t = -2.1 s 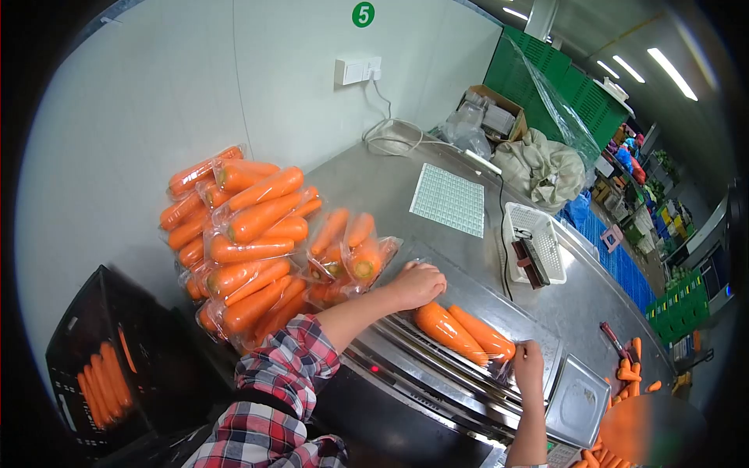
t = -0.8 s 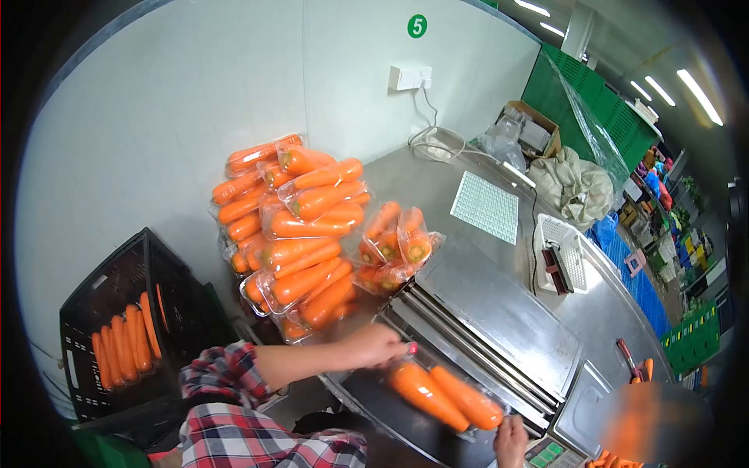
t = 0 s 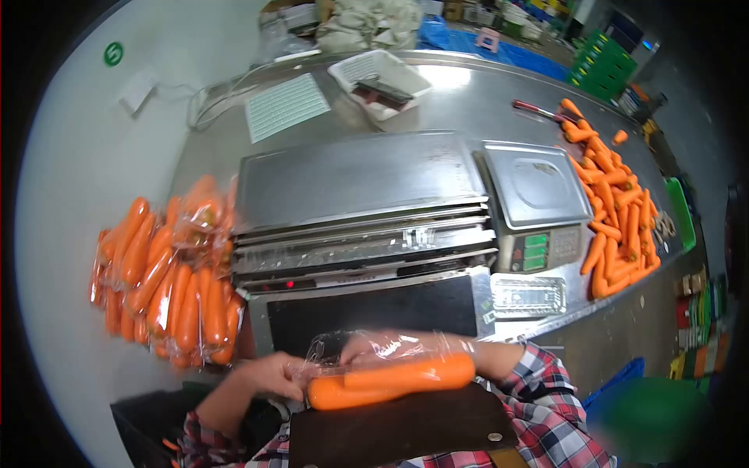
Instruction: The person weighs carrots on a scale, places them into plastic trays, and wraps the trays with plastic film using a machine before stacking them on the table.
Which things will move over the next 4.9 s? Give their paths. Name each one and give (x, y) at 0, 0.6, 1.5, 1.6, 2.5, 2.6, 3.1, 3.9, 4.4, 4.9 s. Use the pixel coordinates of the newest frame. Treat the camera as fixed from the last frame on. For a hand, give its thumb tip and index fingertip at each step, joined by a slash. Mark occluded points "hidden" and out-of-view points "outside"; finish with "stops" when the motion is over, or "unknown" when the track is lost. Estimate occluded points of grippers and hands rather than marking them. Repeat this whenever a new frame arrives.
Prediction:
film-wrapped tray of carrots: (392, 379) (350, 368) (165, 212) (172, 206) hidden hidden hidden hidden hidden hidden
clear plastic tray: (528, 296) (528, 296) (526, 298) (523, 297) (576, 203) (565, 201) (551, 201) stops
carrot: hidden hidden hidden hidden (605, 250) (603, 250) (609, 208) (543, 204) stops
carrot: hidden hidden (576, 165) (576, 165) (576, 165) (576, 165) (576, 165) (567, 157) (606, 161) (600, 188)
left hand: (299, 401)/(318, 379) (314, 354)/(341, 358) (158, 196)/(157, 188) (165, 186)/(164, 177) (576, 210)/(582, 205) (566, 208)/(570, 204) (613, 213)/(622, 188) (555, 194)/(549, 174) (554, 199)/(552, 181) (608, 193)/(609, 171)
right hand: (361, 371)/(352, 368) (427, 320)/(386, 344) (549, 315)/(549, 302) (549, 319)/(549, 308) (602, 246)/(598, 236) (601, 247)/(596, 240) (632, 210)/(638, 186) (563, 160)/(560, 153) (616, 162)/(620, 155) (620, 181)/(612, 192)

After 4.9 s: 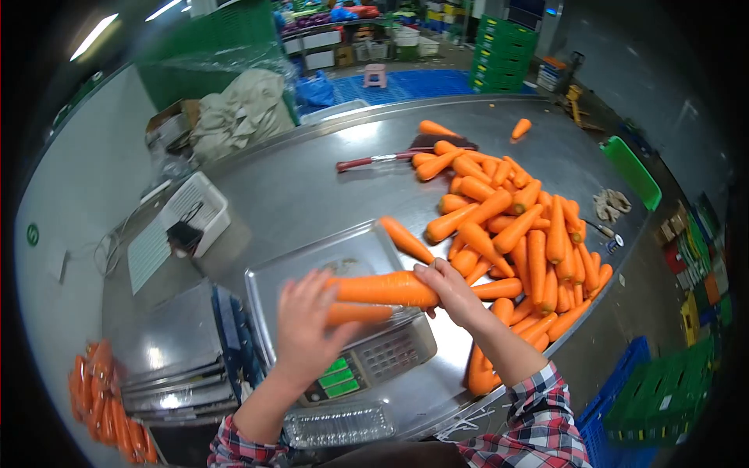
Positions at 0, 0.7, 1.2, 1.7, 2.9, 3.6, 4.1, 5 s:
clear plastic tray: (357, 308) (357, 308) (357, 308) (348, 307) (139, 356) (137, 352) (143, 360) (104, 372)
carrot: (351, 314) (351, 314) (351, 314) (342, 313) (142, 365) (139, 359) (145, 367) (106, 377)
carrot: (384, 289) (354, 295) (350, 296) (352, 295) (135, 350) (133, 343) (140, 352) (102, 366)
left hand: (353, 323)/(339, 289) outside/(373, 467) outside (293, 318)/(291, 309) (117, 369)/(115, 361) (120, 359)/(116, 347) (125, 374)/(120, 359) (88, 379)/(91, 390)
right hand: (421, 265)/(422, 280) (382, 298)/(396, 278) (438, 274)/(443, 264) (405, 299)/(410, 292) (163, 353)/(164, 343) (148, 344)/(147, 320) (168, 354)/(169, 346) (143, 375)/(151, 387)

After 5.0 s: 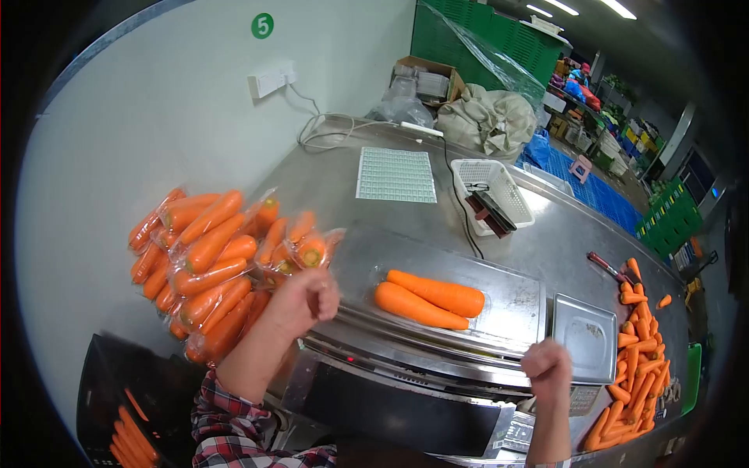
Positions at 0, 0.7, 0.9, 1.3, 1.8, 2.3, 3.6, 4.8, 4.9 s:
clear plastic tray: (428, 302) (430, 303) (431, 304) (392, 415) (423, 454) outside hidden hidden hidden
carrot: (419, 308) (418, 310) (418, 313) (380, 423) (401, 465) outside hidden hidden hidden
carrot: (437, 292) (439, 295) (440, 296) (402, 406) (434, 445) (421, 463) hidden hidden hidden
clear plastic tray: (517, 431) (517, 431) hidden hidden hidden hidden (509, 432) (565, 359) (565, 359)
carrot: (615, 341) (615, 341) (615, 341) (615, 341) (615, 341) (615, 341) (615, 341) (630, 331) (624, 339)
left hand: (324, 272)/(316, 290) (387, 258)/(379, 265) (380, 266)/(367, 272) (336, 386)/(320, 402) outside/(368, 457) (418, 463)/(448, 452) (318, 321)/(322, 305) (593, 367)/(603, 343) (600, 362)/(619, 336)
right hand: (547, 348)/(550, 362) (495, 313)/(495, 311) (499, 313)/(495, 319) (464, 413)/(467, 415) (506, 372)/(506, 384) (439, 438)/(419, 442) (537, 461)/(542, 458) (626, 351)/(630, 343) (623, 358)/(629, 345)

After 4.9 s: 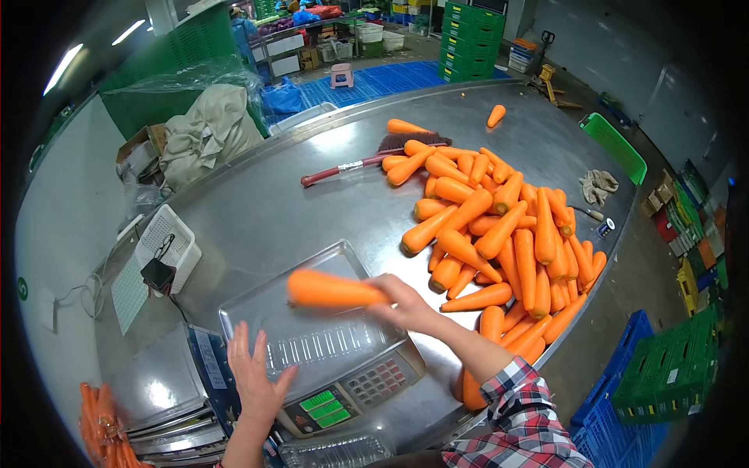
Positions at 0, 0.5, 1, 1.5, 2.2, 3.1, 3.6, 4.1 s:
clear plastic tray: (318, 345) (318, 345) (318, 345) (318, 345) (318, 345) (152, 395) (131, 412) (131, 412)
carrot: (337, 290) (296, 350) (304, 361) (293, 367) (285, 376) (142, 408) (129, 419) (129, 419)
carrot: (501, 229) (501, 229) (497, 232) (316, 334) (294, 357) (141, 394) (129, 404) (129, 404)
left hand: (291, 369)/(262, 334) (285, 371)/(269, 342) (279, 367)/(264, 344) (274, 380)/(259, 352) (237, 378)/(221, 350) (124, 413)/(122, 399) (134, 448)/(129, 447) (97, 435)/(101, 444)
right hand: (372, 308)/(368, 282) (426, 250)/(429, 234) (443, 250)/(450, 230) (360, 333)/(365, 309) (399, 359)/(399, 348) (176, 401)/(174, 383) (187, 437)/(193, 439) (143, 432)/(149, 443)

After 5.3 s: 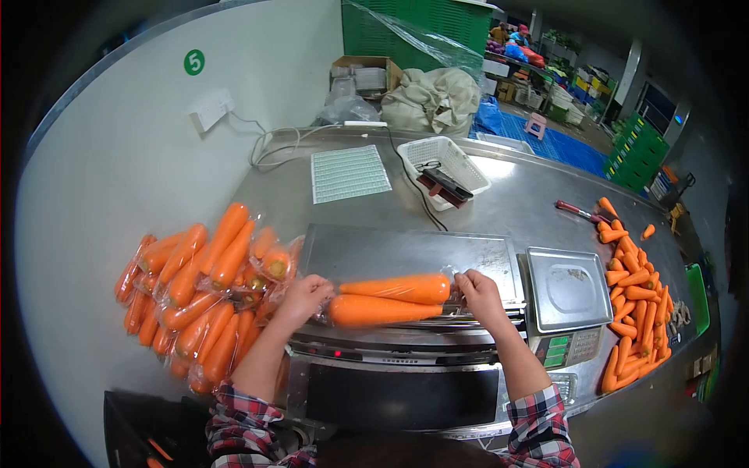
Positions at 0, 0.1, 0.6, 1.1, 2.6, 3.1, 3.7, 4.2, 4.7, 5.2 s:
clear plastic tray: (391, 301) (389, 301) (394, 402) (413, 449) hidden hidden hidden hidden hidden hidden
carrot: (382, 311) (381, 312) (389, 414) (384, 460) hidden hidden hidden hidden hidden hidden
carrot: (398, 288) (396, 289) (403, 390) (424, 445) hidden hidden hidden hidden hidden hidden
steel film wrapping machine: (404, 331) (404, 331) (404, 331) (404, 331) (404, 331) (404, 331) (404, 331) (450, 328) (451, 331) (448, 312)
clear plastic tray: (543, 389) (543, 389) (543, 389) (543, 389) (543, 389) (543, 389) (543, 389) (543, 389) (558, 389) (565, 390)
left hand: (329, 284)/(328, 289) (327, 286)/(325, 289) (323, 399)/(324, 410) (333, 460)/(353, 442) (246, 305)/(253, 301) (278, 338)/(286, 338) (265, 340)/(282, 347) (297, 350)/(305, 351) (360, 361)/(344, 343) (505, 241)/(493, 231)
right hand: (457, 281)/(460, 291) (456, 276)/(458, 289) (461, 375)/(467, 369) (398, 425)/(388, 432) (558, 357)/(558, 347) (519, 309)/(518, 304) (536, 344)/(526, 341) (553, 371)/(547, 358) (577, 406)/(579, 402) (588, 405)/(589, 396)

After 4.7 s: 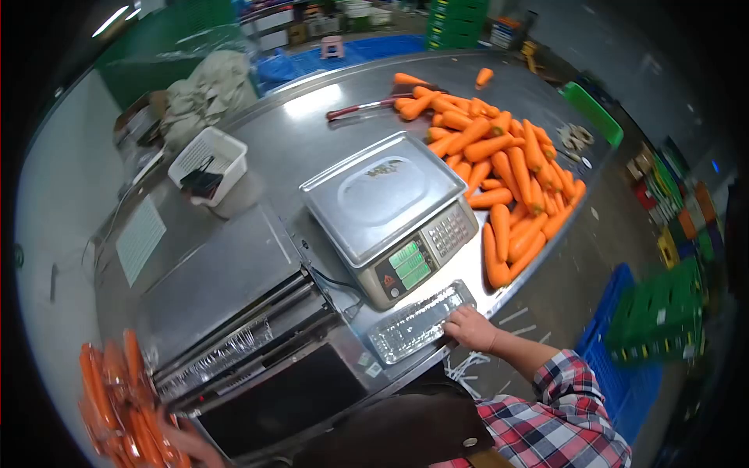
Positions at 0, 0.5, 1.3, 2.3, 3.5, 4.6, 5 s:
steel film wrapping machine: (240, 339) (238, 319) (482, 135) stops
clear plastic tray: (421, 322) (435, 317) (410, 217) (392, 209) stops
carrot: (501, 230) (501, 230) (501, 230) (501, 230) (523, 235) (510, 222) (510, 222)
carrot: hidden hidden hidden (507, 167) (533, 173) (506, 173) (436, 181)
left hand: (165, 415)/(159, 404) (219, 229)/(213, 224) (365, 216)/(357, 185) (439, 221)/(440, 217) (496, 252)/(489, 246) (471, 239)/(464, 209) (419, 212)/(409, 174)
right hand: (454, 335)/(452, 330) (473, 326)/(465, 315) (455, 231)/(453, 217) (510, 170)/(513, 157) (552, 196)/(544, 205) (530, 180)/(522, 180) (491, 173)/(497, 159)

